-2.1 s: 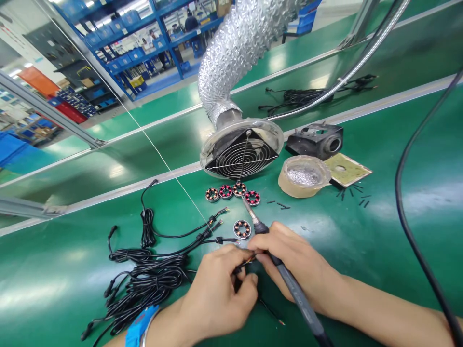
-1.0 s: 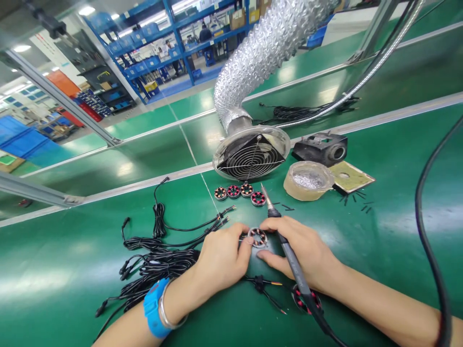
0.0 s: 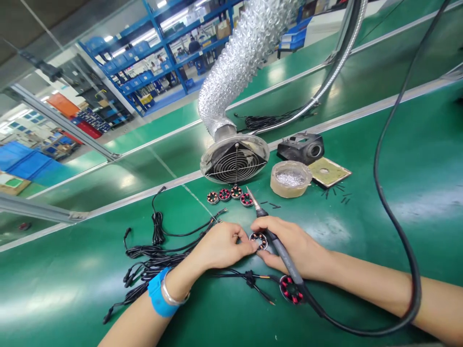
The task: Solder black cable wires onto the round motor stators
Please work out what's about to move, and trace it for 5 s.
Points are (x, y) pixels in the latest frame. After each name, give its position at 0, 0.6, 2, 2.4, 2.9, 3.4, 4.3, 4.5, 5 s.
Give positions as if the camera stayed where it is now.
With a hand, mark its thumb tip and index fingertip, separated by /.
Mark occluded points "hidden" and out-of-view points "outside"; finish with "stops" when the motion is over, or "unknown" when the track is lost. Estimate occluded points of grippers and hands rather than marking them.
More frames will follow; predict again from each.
soldering iron: (279, 249) (278, 249) (278, 252) (285, 253) (283, 238) (276, 243) (273, 251) (273, 253) (277, 242)
thin silver solder wire: (174, 176) (168, 183) (173, 159) (155, 180) (159, 165) (152, 147) (159, 145) (164, 144) (160, 155)
round stator with copper coils: (258, 241) (259, 241) (259, 240) (268, 242) (258, 246) hidden hidden (259, 246) (256, 243)
bundled black branching cable: (159, 262) (159, 262) (162, 266) (148, 260) (147, 259) (148, 253) (155, 252) stops
left hand: (253, 242)/(244, 246) (259, 252)/(250, 255) (246, 286)/(246, 284) (218, 242)/(210, 246) (230, 229)/(236, 232) (247, 233)/(249, 255) (235, 223)/(238, 239) (243, 229)/(241, 246) (250, 235)/(246, 247)
right hand: (266, 247)/(253, 233) (269, 248)/(253, 234) (266, 246)/(253, 234) (272, 246)/(257, 232) (258, 231)/(250, 222) (254, 234)/(246, 225) (246, 240)/(244, 230) (249, 239)/(238, 236) (257, 227)/(244, 224)

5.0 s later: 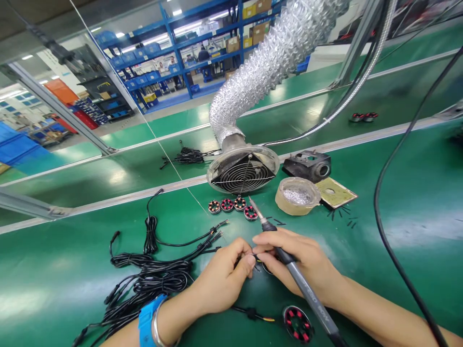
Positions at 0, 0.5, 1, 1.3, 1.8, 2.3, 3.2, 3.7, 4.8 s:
soldering iron: (292, 268) (292, 271) (342, 261) (339, 260) (338, 261) (337, 269) (341, 271) (316, 266) (333, 272)
thin silver solder wire: (166, 156) (173, 154) (172, 163) (175, 167) (173, 171) (174, 173) (172, 170) (170, 170) (172, 166)
right hand: (266, 247)/(255, 242) (265, 248)/(254, 246) (300, 255)/(287, 250) (305, 256)/(292, 261) (305, 257)/(290, 261) (302, 262)/(288, 266) (306, 264)/(290, 266) (281, 249)/(267, 234) (294, 256)/(275, 241)

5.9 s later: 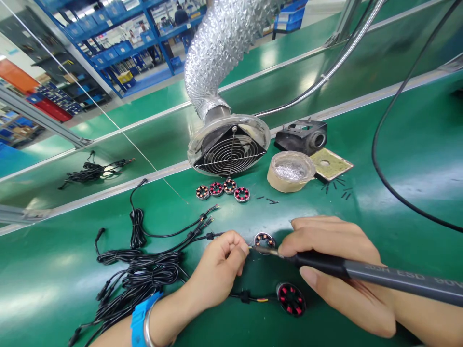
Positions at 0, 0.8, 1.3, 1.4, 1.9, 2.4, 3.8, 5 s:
soldering iron: (344, 269) (364, 266) (298, 276) (300, 269) (292, 278) (296, 267) (371, 317) (367, 309)
right hand: (305, 264)/(286, 264) (307, 254)/(288, 240) (267, 249)/(251, 255) (267, 248)/(253, 252) (264, 252)/(248, 253) (264, 246)/(251, 251) (315, 289)/(291, 276) (319, 291)/(297, 280)

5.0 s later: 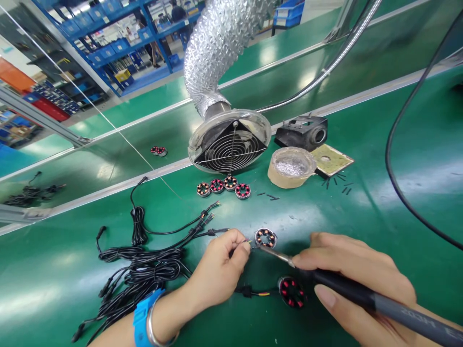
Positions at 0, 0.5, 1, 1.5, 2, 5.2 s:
soldering iron: (370, 300) (361, 298) (366, 298) (366, 299) (365, 268) hidden
thin silver solder wire: (137, 152) (138, 153) (137, 152) (137, 154) (136, 153) (126, 156)
bundled black branching cable: (145, 261) (145, 261) (146, 261) (146, 261) (146, 261) (142, 275)
left hand: (249, 241)/(242, 257) (250, 241)/(242, 257) (251, 241)/(241, 257) (249, 240)/(241, 256) (249, 236)/(245, 252) (121, 281)/(131, 269)
right hand: (321, 284)/(300, 273) (315, 284)/(293, 273) (318, 284)/(296, 273) (316, 282)/(297, 272) (313, 236)/(301, 219) unknown

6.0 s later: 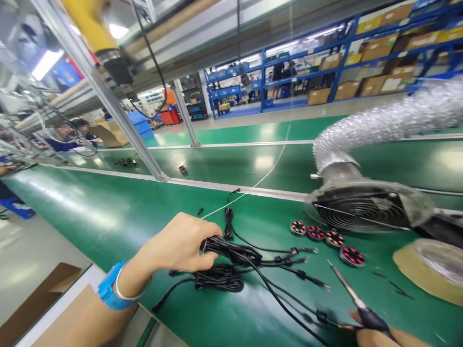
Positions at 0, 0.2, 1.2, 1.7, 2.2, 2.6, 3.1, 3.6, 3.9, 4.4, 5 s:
soldering iron: hidden (319, 240) (380, 289) (431, 330) (431, 343) (428, 344) outside outside outside outside outside
thin silver solder wire: (275, 166) (220, 161) (214, 155) (283, 185) (293, 191) (302, 196) (315, 204) (286, 170) (295, 184) (294, 189) (305, 192)
round stator with copper coils: hidden (289, 223) (257, 155) (271, 173) stops
round stator with red coils: hidden (298, 233) (256, 162) (267, 177) stops
bundled black branching cable: (226, 249) (203, 186) (218, 157) (233, 165) stops
round stator with copper coils: (299, 228) (299, 228) (299, 228) (299, 228) (297, 228) (303, 227) (343, 314) (352, 324) (354, 333) (354, 336) (364, 336)
round stator with red coils: (316, 233) (316, 233) (316, 233) (316, 233) (313, 230) (314, 227) (369, 314) (353, 290) stops
left hand: (204, 250)/(211, 247) (195, 190)/(197, 185) (193, 192)/(195, 198) (263, 221)/(265, 226) (316, 234)/(307, 232) (320, 232)/(315, 223) (363, 328)/(348, 287) (327, 294)/(325, 311) (334, 311)/(330, 320) (332, 326)/(329, 340) (349, 341)/(343, 333)

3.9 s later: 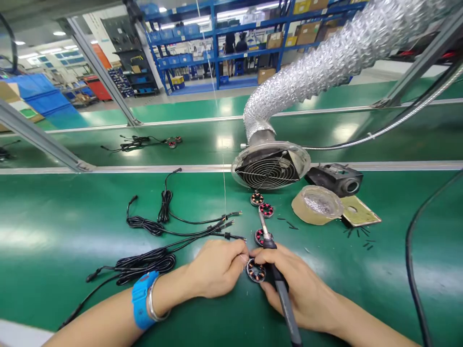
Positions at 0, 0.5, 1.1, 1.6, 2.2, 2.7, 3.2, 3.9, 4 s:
soldering iron: (281, 286) (280, 288) (288, 284) (284, 285) (288, 285) (289, 289) (283, 297) (285, 276) (285, 277)
thin silver solder wire: (221, 154) (221, 159) (229, 161) (217, 158) (203, 162) (211, 157) (207, 142) (222, 159) (220, 158)
round stator with copper coils: (255, 270) (256, 272) (261, 269) (259, 267) (262, 265) (264, 269) (261, 282) (269, 270) (269, 271)
left hand: (246, 258)/(245, 265) (243, 270)/(239, 282) (252, 277)/(249, 272) (256, 280)/(250, 272) (255, 266)/(237, 272) (267, 269)/(243, 272) (258, 272)/(248, 280) (221, 240)/(220, 236) (216, 237)/(216, 231)
right hand: (268, 278)/(257, 265) (267, 274)/(255, 266) (266, 273)/(264, 262) (266, 269)/(261, 260) (270, 264)/(266, 259) (272, 267)/(267, 264) (269, 281)/(257, 276) (274, 273)/(264, 252) (274, 274)/(264, 252)

